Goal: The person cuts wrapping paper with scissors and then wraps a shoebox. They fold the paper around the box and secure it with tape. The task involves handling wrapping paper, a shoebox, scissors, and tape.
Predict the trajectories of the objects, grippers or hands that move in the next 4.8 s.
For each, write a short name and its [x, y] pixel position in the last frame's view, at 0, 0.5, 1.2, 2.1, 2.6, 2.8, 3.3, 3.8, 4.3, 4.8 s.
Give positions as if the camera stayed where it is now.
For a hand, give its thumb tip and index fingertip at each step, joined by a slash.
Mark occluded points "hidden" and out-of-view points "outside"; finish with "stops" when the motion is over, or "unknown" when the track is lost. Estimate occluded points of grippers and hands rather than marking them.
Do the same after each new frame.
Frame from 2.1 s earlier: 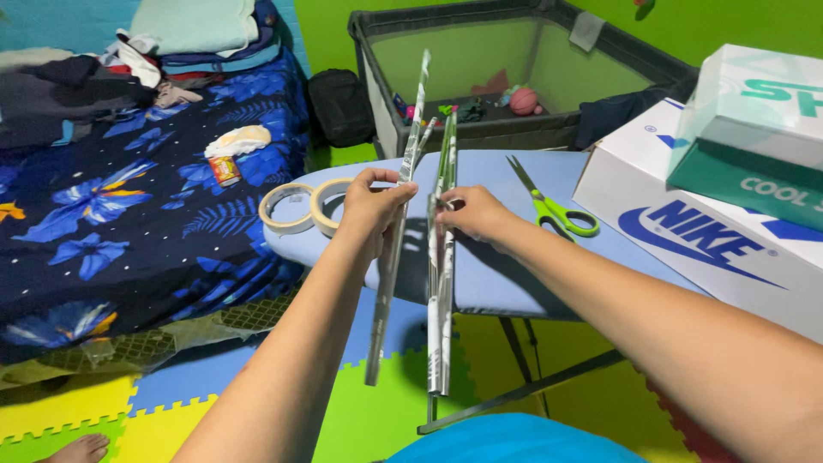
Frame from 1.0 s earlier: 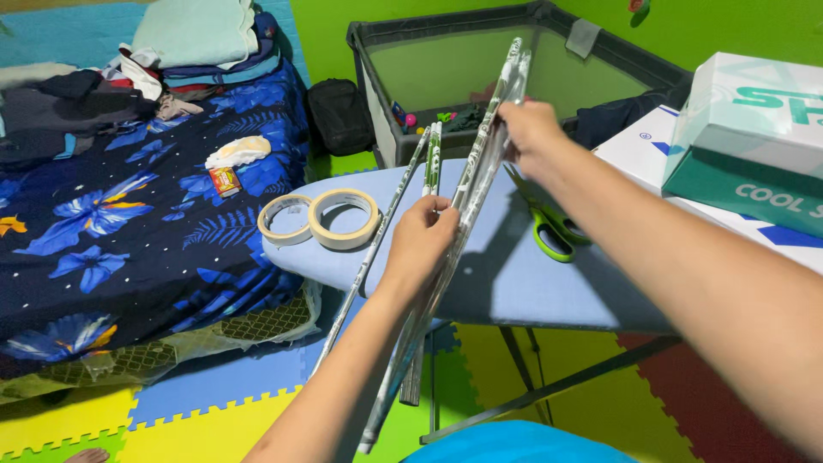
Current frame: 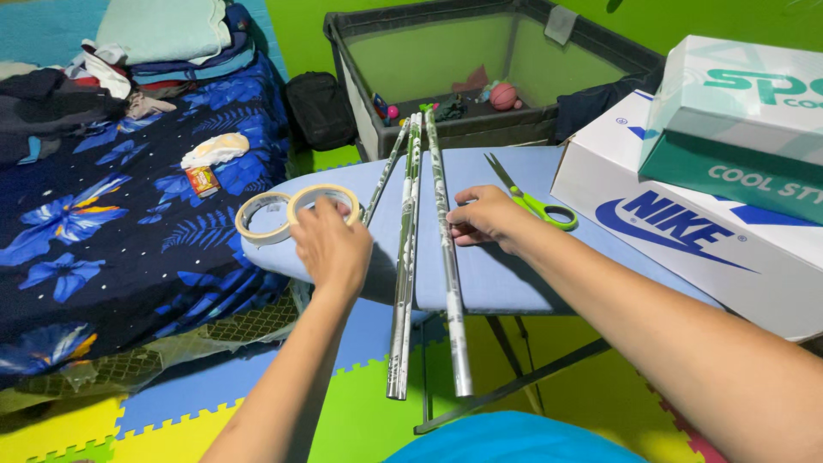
silver patterned wrapping paper sheet: [363, 229] [372, 242] [444, 198] [399, 204] [304, 214] [301, 221] [361, 206] [373, 227] [380, 219] [368, 229]
silver patterned wrapping paper roll: [446, 238] [437, 240] [435, 291] [435, 291] [427, 245] [403, 245] [395, 264] [372, 272] stops
silver patterned wrapping paper roll: [408, 244] [408, 244] [408, 244] [408, 244] [409, 245] [386, 251] [388, 277] [379, 332] stops
green-handled scissors: [525, 201] [525, 201] [525, 201] [525, 201] [525, 201] [525, 201] [525, 201] [508, 200] [416, 214] [414, 225]
left hand: [355, 225]/[343, 212] [381, 241]/[363, 231] [451, 187]/[448, 190] [374, 180]/[382, 181] [299, 180]/[307, 191] [291, 177]/[305, 184] [352, 147]/[354, 159] [361, 187]/[350, 179] [366, 193]/[342, 175] [384, 185]/[333, 170]
right hand: [453, 217]/[458, 203] [440, 212]/[445, 212] [437, 159]/[443, 164] [458, 172]/[457, 179] [403, 228]/[436, 198] [390, 232]/[412, 202] [401, 222]/[424, 195] [517, 216]/[527, 197] [416, 205]/[428, 200] [426, 204]/[442, 175]

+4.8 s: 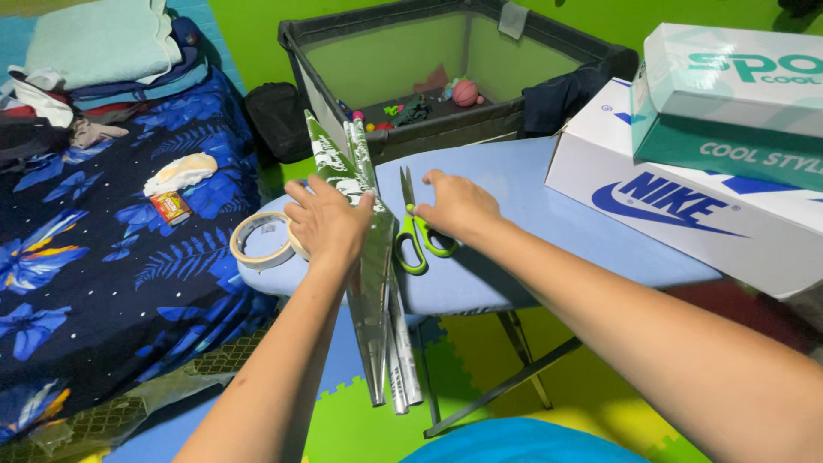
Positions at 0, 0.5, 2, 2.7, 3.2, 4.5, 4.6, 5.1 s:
silver patterned wrapping paper sheet: [360, 244] [356, 224] stops
white and teal Sport shoebox: [736, 103] [736, 103] [569, 114] [569, 204] [628, 195] stops
white and blue Nike shoebox: [675, 199] [675, 199] [675, 199] [773, 169] [750, 165] outside outside outside
left hand: [371, 197]/[317, 186] [491, 141]/[434, 124] [450, 134]/[443, 140] [471, 142]/[473, 158] [684, 178]/[642, 238] outside/[795, 161] outside/[791, 168] outside/[811, 180]
right hand: [417, 212]/[429, 181] [652, 41]/[658, 9] [768, 84]/[765, 93] [807, 163]/[798, 188] [816, 166]/[818, 204] outside outside outside

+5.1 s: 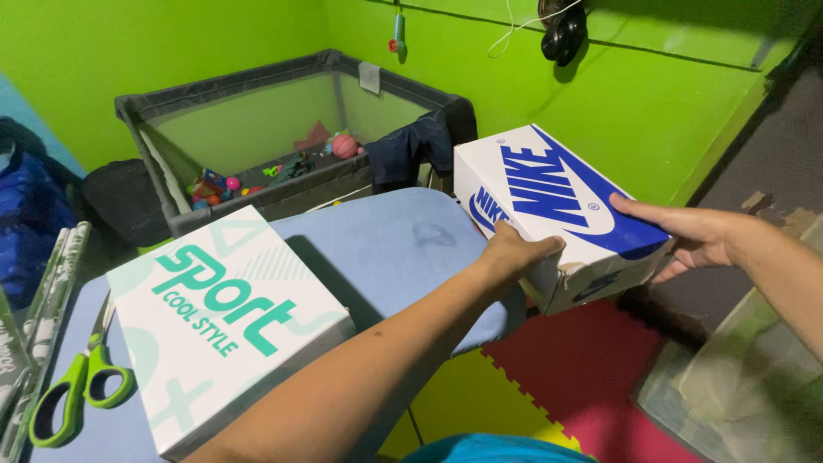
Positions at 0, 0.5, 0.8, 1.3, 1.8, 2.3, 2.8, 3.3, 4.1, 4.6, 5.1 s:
silver patterned wrapping paper sheet: [10, 367] [10, 367] [10, 367] [10, 367] [10, 367] [24, 381] [25, 356] [177, 293] [212, 333] [218, 335] [242, 337]
white and teal Sport shoebox: [225, 322] [225, 322] [283, 302] [265, 292] [217, 308] [227, 310] [190, 340] [145, 396] stops
white and blue Nike shoebox: [556, 212] [554, 211] [552, 206] [470, 225] stops
left hand: [568, 235]/[535, 226] [406, 211]/[381, 189] [282, 256]/[242, 233] [271, 275]/[186, 257] [264, 264]/[218, 242] [102, 363]/[16, 365] [110, 297]/[102, 286] [244, 253]/[236, 251] [178, 253]/[200, 250] [181, 268]/[206, 273] [190, 284]/[212, 287]
right hand: [620, 201]/[627, 239] [610, 201]/[617, 225] [604, 202]/[618, 226] [487, 170]/[505, 161] [317, 271]/[339, 273] [317, 264]/[346, 214] [294, 269]/[314, 231] [261, 225]/[263, 229] [333, 207]/[325, 207] [333, 199]/[327, 206] [355, 208]/[352, 199]

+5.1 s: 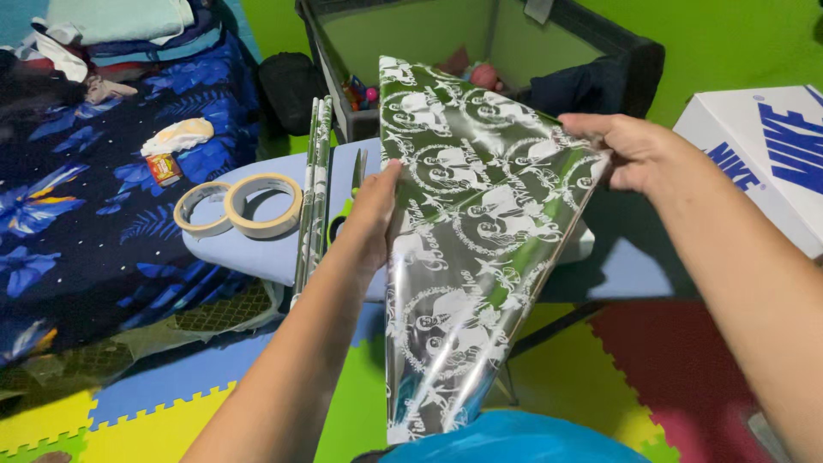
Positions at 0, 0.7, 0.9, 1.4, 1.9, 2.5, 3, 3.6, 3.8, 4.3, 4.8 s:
silver patterned wrapping paper sheet: [469, 225] [465, 220] [467, 222] [473, 210] [471, 226] [499, 244] [494, 238] [492, 238] [498, 236] [492, 231] [487, 226]
left hand: [398, 169]/[410, 178] [401, 174]/[411, 190] [405, 169]/[411, 185] [409, 162]/[404, 169] [404, 171]/[414, 187] [407, 163]/[414, 185] [401, 171]/[403, 187] [401, 178]/[405, 160] [406, 179]/[413, 161] [403, 170]/[423, 165] [427, 165]/[406, 165]
right hand: [565, 130]/[558, 121] [565, 145]/[559, 151] [559, 114]/[547, 129] [565, 103]/[534, 91] [550, 130]/[541, 137] [590, 165]/[581, 175] [579, 193]/[567, 202] [557, 194]/[548, 180] [546, 189]/[533, 145] [503, 121]/[502, 146] [533, 168]/[532, 194]

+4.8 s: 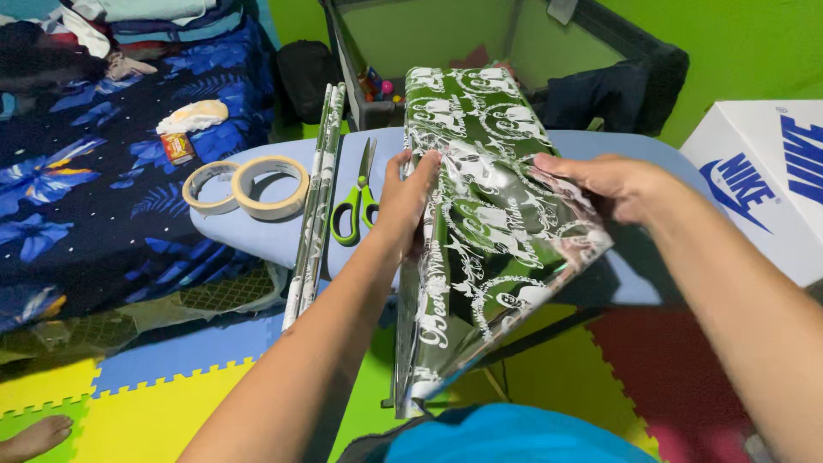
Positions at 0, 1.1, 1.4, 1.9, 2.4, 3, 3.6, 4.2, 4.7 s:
silver patterned wrapping paper sheet: [489, 219] [502, 231] [515, 240] [503, 233] [501, 234] [501, 232] [511, 225] [502, 216] [512, 182]
left hand: [435, 157]/[414, 157] [442, 157]/[414, 159] [440, 159]/[417, 161] [432, 155]/[422, 161] [422, 152]/[444, 161] [416, 160]/[446, 163] [420, 176]/[427, 174] [422, 181]/[416, 167] [441, 138]/[431, 131]
right hand: [540, 166]/[538, 192] [613, 205]/[592, 202] [614, 219]/[585, 232] [576, 228]/[593, 196] [529, 133]/[518, 165] [537, 152]/[526, 174] [546, 152]/[532, 170] [550, 147]/[528, 162] [565, 80]/[548, 74]

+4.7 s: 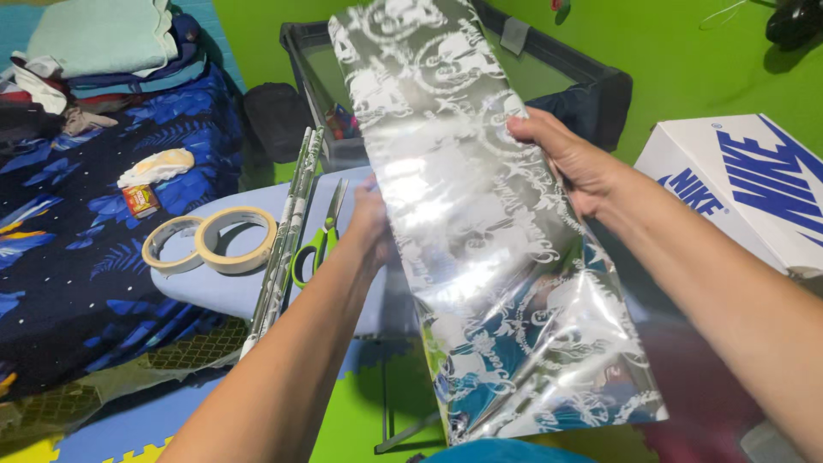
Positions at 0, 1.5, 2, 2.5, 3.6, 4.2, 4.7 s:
silver patterned wrapping paper sheet: [478, 219] [489, 244] [523, 231] [515, 228] [464, 228] stops
white and teal Sport shoebox: hidden [537, 161] [584, 174] [546, 151] [510, 209] stops
left hand: [406, 180]/[396, 173] [410, 175]/[433, 199] [399, 187]/[436, 199] [419, 178]/[439, 199] [460, 145]/[426, 85] [461, 145]/[432, 83] [464, 154]/[436, 85]
right hand: [516, 124]/[500, 117] [495, 126]/[488, 156] [548, 111]/[524, 118] [524, 117]/[510, 140] [453, 101]/[460, 86] [443, 110]/[445, 99] [463, 113]/[462, 95]

